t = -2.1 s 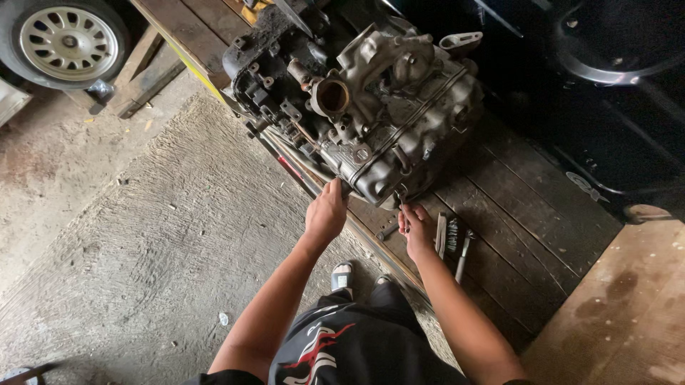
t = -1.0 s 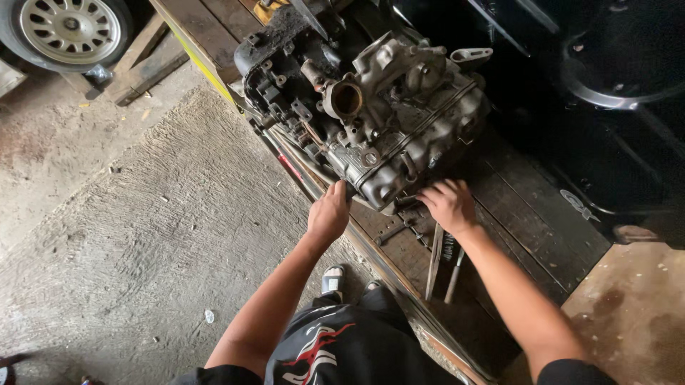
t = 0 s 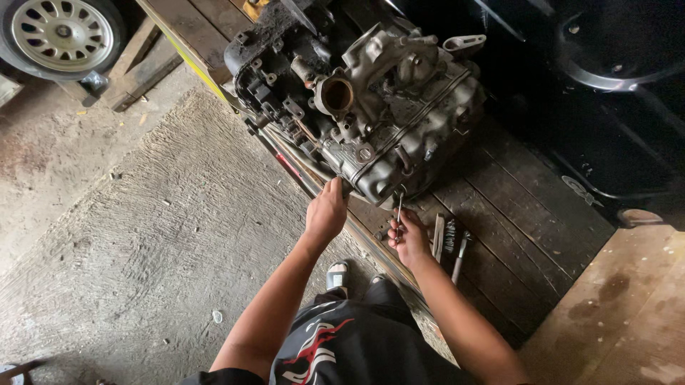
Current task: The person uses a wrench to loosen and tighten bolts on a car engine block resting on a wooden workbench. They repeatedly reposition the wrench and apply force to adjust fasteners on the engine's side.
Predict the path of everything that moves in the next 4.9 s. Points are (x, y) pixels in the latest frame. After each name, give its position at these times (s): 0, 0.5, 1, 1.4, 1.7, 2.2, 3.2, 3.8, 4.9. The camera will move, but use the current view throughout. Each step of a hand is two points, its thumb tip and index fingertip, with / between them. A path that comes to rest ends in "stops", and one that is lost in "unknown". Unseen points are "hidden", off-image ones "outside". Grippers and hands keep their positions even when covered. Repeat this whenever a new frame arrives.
small silver combination wrench: (399, 214) (395, 213) (389, 216) (401, 211) (397, 212) (397, 213) (425, 190) (407, 214) (403, 224)
right hand: (402, 212)/(397, 212) (398, 211)/(391, 213) (393, 215)/(385, 216) (405, 211)/(398, 217) (401, 212)/(395, 218) (402, 211)/(395, 218) (431, 191)/(435, 188) (410, 217)/(404, 217) (402, 213)/(399, 216)

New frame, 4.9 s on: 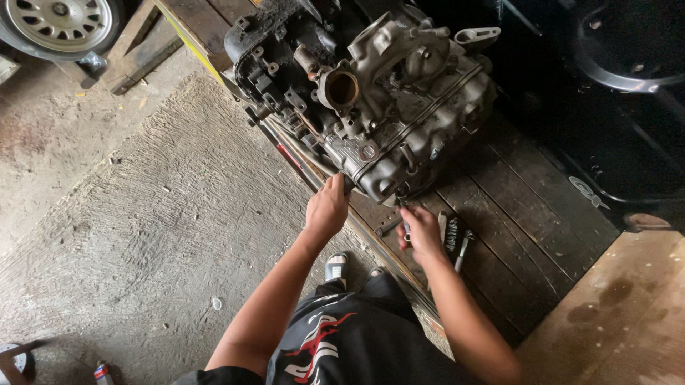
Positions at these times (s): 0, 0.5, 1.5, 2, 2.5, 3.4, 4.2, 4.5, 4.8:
small silver combination wrench: (405, 221) (413, 204) (405, 214) (407, 197) (424, 189) (388, 211) (418, 186) (419, 200) (395, 204)
left hand: (349, 188)/(341, 183) (346, 189)/(338, 182) (347, 188)/(339, 179) (344, 191)/(335, 187) (344, 197)/(333, 188) (341, 195)/(327, 183) (340, 191)/(328, 178) stops
right hand: (404, 211)/(400, 213) (418, 206)/(411, 201) (406, 215)/(403, 213) (406, 198)/(403, 197) (435, 188)/(435, 186) (388, 209)/(386, 212) (423, 186)/(426, 182) (420, 202)/(419, 205) (397, 208)/(397, 210)

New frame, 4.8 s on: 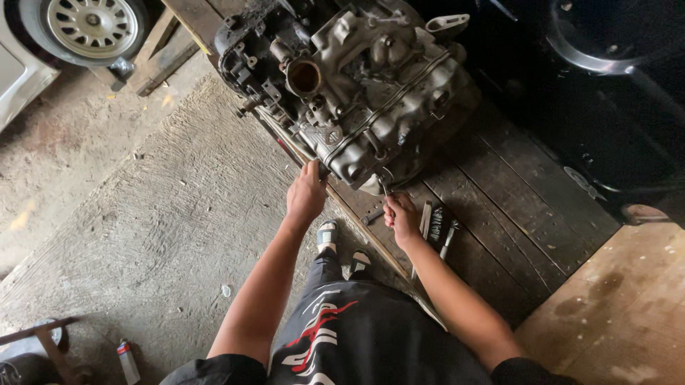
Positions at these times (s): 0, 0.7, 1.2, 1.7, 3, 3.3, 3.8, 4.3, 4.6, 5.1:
small silver combination wrench: (386, 194) (391, 190) (400, 171) (430, 180) (401, 177) (400, 174) (394, 176) (393, 178) (391, 180) (398, 176)
right hand: (388, 197)/(389, 199) (389, 192)/(387, 189) (405, 172)/(406, 166) (413, 177)/(422, 193) (380, 180)/(385, 179) (382, 178)/(386, 186) (382, 178)/(384, 192) (381, 178)/(384, 187) stops

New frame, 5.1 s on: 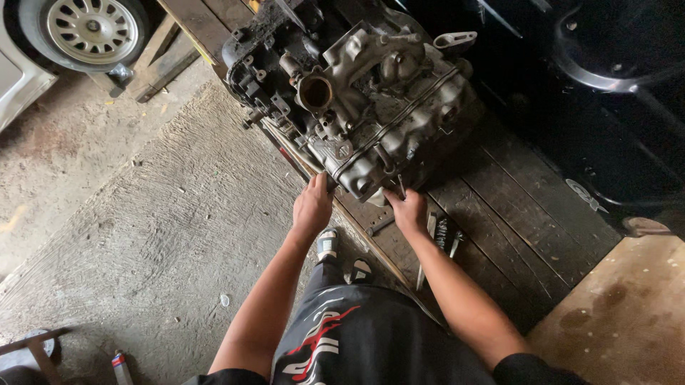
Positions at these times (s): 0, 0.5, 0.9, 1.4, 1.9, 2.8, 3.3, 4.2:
small silver combination wrench: (402, 188) (407, 188) (401, 188) (403, 190) (403, 189) (407, 190) (394, 193) (383, 197)
left hand: (332, 189)/(324, 178) (332, 189)/(323, 176) (332, 191)/(324, 178) (332, 192)/(324, 181) (333, 190)/(324, 178) (333, 190)/(324, 179) (331, 188)/(321, 176) (337, 195)/(320, 191)

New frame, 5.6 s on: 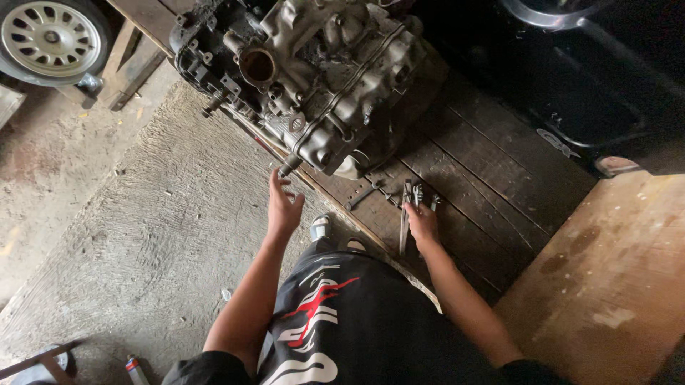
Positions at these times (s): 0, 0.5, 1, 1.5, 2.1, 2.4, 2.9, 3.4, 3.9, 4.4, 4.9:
small silver combination wrench: (417, 197) (402, 198) (408, 207) (431, 171) (424, 119) (412, 109) (413, 112) (404, 114) (401, 115) (410, 106) (412, 106)
left hand: (302, 196)/(275, 168) (313, 204)/(307, 190) (332, 204)/(329, 203) (285, 170)/(289, 166) (339, 140)/(333, 126) (386, 123)/(377, 88) (383, 116)/(363, 82) (392, 126)/(368, 78) (395, 127)/(368, 78) (392, 122)/(367, 73) (391, 120)/(366, 73)
right hand: (406, 204)/(406, 212) (393, 199)/(400, 204) (402, 208)/(406, 207) (428, 180)/(424, 172) (430, 128)/(422, 129) (420, 117)/(415, 119) (421, 116)/(417, 117) (411, 118)/(409, 115) (408, 115)/(405, 113) (411, 105)/(412, 103) (411, 107)/(418, 107)

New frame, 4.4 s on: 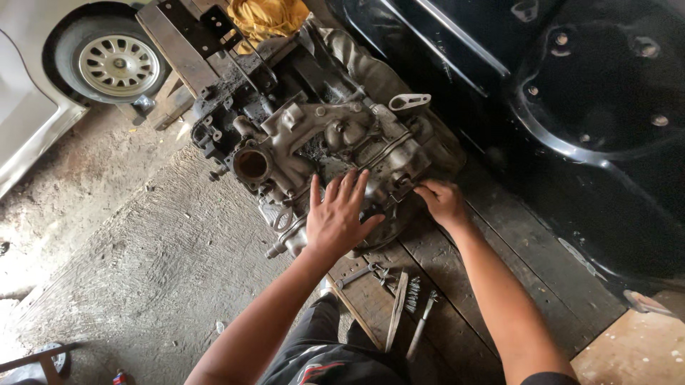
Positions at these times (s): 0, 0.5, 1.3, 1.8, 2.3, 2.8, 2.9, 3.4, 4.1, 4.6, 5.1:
small silver combination wrench: (415, 187) (417, 187) (411, 174) (455, 185) (413, 201) (405, 206) (405, 204) (404, 205) (403, 211) (413, 196) (419, 178)
left hand: (382, 219)/(362, 168) (381, 217)/(361, 168) (380, 212)/(360, 170) (373, 218)/(357, 173) (378, 220)/(359, 182) (376, 218)/(359, 183) (375, 217)/(360, 183) (368, 227)/(364, 187) (366, 225)/(365, 177) stops
right hand: (417, 187)/(419, 184) (417, 189)/(424, 190) (417, 172)/(433, 167) (457, 198)/(452, 194) (419, 211)/(411, 213) (408, 208)/(403, 212) (407, 208)/(404, 212) (409, 207)/(402, 210) (408, 210)/(402, 215) (413, 199)/(412, 205) (430, 177)/(439, 172)

